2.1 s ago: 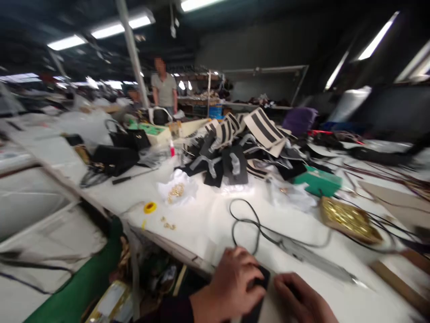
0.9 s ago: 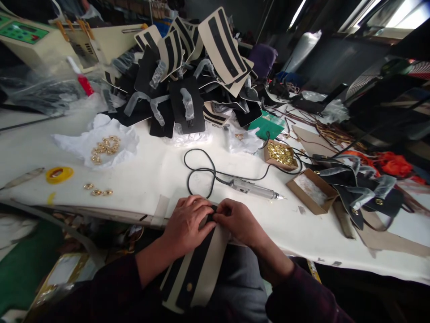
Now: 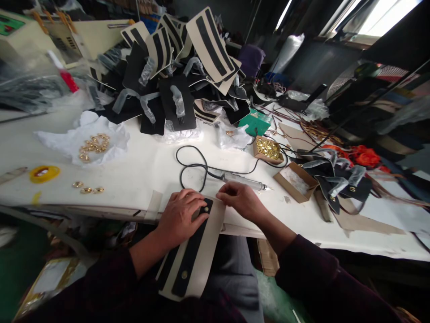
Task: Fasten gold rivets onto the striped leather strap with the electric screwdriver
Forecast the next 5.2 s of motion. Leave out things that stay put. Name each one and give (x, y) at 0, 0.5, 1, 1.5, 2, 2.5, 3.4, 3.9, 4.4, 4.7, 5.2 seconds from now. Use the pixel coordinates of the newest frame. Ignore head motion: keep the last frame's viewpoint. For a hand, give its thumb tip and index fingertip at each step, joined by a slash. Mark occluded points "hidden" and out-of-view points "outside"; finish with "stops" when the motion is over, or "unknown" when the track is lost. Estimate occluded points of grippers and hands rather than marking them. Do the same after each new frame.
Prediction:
black and beige striped leather panel: (191, 249) (192, 248) (191, 249) (190, 249) (190, 250) (189, 250) (190, 250) (192, 252) (197, 245) (210, 257) (200, 247)
grey corded electric screwdriver: (243, 181) (242, 173) (239, 167) (230, 174) (228, 175) (226, 175) (218, 176) (230, 180) (251, 195) stops
left hand: (205, 212)/(207, 206) (205, 212)/(208, 206) (206, 212)/(206, 206) (205, 213)/(206, 206) (205, 212)/(207, 205) (205, 212)/(206, 205) (205, 211)/(206, 205) (206, 213)/(207, 207) (207, 215)/(208, 207) (201, 221)/(199, 207) (185, 225)/(189, 226)
right hand: (219, 194)/(222, 194) (245, 180)/(244, 172) (218, 171)/(223, 183) (206, 181)/(212, 191) (204, 183)/(210, 192) (203, 184)/(209, 194) (196, 189)/(206, 196) (223, 183)/(229, 174) (216, 264)/(215, 252) (223, 277)/(212, 267) (219, 295)/(212, 277)

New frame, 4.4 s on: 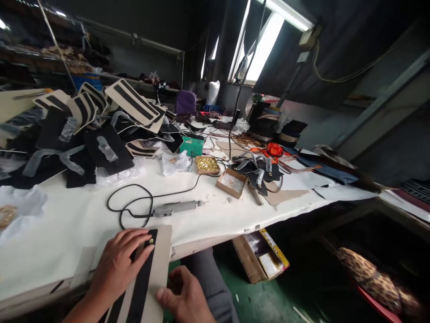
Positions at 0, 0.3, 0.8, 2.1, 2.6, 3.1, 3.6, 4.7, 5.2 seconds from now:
black and beige striped leather panel: (141, 283) (145, 284) (122, 276) (130, 290) (126, 312) (131, 295) (132, 311) (150, 241) (123, 233)
left hand: (152, 245)/(152, 237) (135, 253)/(136, 240) (108, 262)/(121, 264) (125, 274)/(137, 269) (133, 278)/(153, 265) (131, 256)/(138, 262) (138, 274)/(142, 266) (132, 269)/(146, 267) (119, 256)/(127, 259)
right hand: (157, 291)/(165, 281) (153, 295)/(143, 292) (128, 305)/(124, 294) (131, 272)/(145, 290) (146, 276)/(144, 279) (142, 254)/(141, 258) (142, 262)/(133, 271) (164, 205)/(163, 210) (140, 263)/(148, 286)

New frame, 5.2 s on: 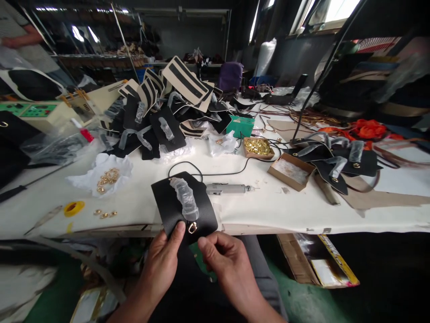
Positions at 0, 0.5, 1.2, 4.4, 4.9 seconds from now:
black and beige striped leather panel: (185, 205) (167, 206) (177, 214) hidden hidden
left hand: (183, 223)/(187, 226) (185, 238)/(189, 239) (187, 237)/(190, 250) unknown
right hand: (202, 236)/(208, 256) (196, 236)/(191, 252) (197, 235)/(194, 254) unknown

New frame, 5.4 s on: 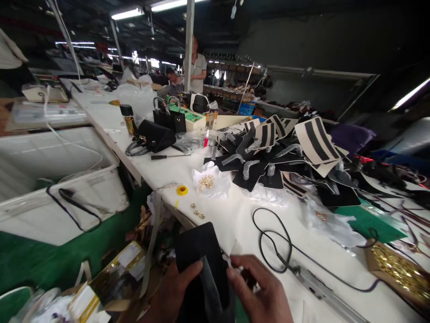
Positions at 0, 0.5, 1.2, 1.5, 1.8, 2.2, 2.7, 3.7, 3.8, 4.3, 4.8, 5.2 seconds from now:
black and beige striped leather panel: (205, 278) (179, 284) (217, 291) (239, 312) (250, 322) outside outside outside outside outside outside outside
small gold ring fitting: (202, 216) (202, 216) (232, 265) (254, 288) (270, 301) (279, 316) (281, 321) hidden hidden hidden hidden hidden
left hand: (200, 260)/(201, 252) (181, 261)/(183, 253) (218, 279)/(215, 273) (239, 307)/(235, 293) outside/(250, 308) outside/(259, 313) outside/(268, 319) outside outside (291, 320)/(300, 315) (293, 322)/(305, 317) (300, 322)/(304, 316)

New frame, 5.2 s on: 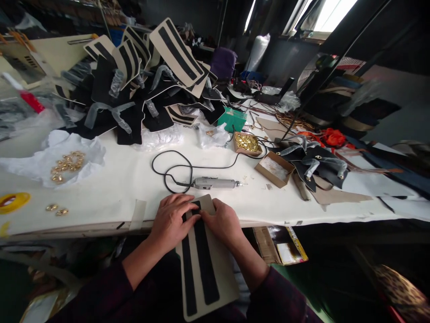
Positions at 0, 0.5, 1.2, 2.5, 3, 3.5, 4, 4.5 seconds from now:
black and beige striped leather panel: (205, 257) (201, 245) (200, 243) (203, 256) stops
right hand: (203, 211)/(208, 212) (251, 193)/(248, 194) (245, 185)/(243, 187) (245, 200)/(247, 206) (212, 207)/(213, 212) (198, 210)/(198, 214) (197, 210)/(200, 211) (198, 211)/(201, 211)

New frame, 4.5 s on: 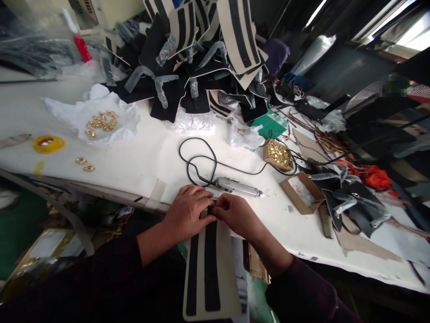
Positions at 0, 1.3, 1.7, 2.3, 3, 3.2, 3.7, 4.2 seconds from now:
grey corded electric screwdriver: (238, 187) (235, 186) (262, 170) (260, 184) (253, 187) (251, 188) (257, 188) hidden
right hand: (216, 210)/(219, 211) (237, 191)/(237, 182) (262, 173)/(255, 172) (226, 187)/(229, 201) (220, 190)/(225, 203) (217, 196)/(223, 202) (221, 194)/(226, 202) unknown

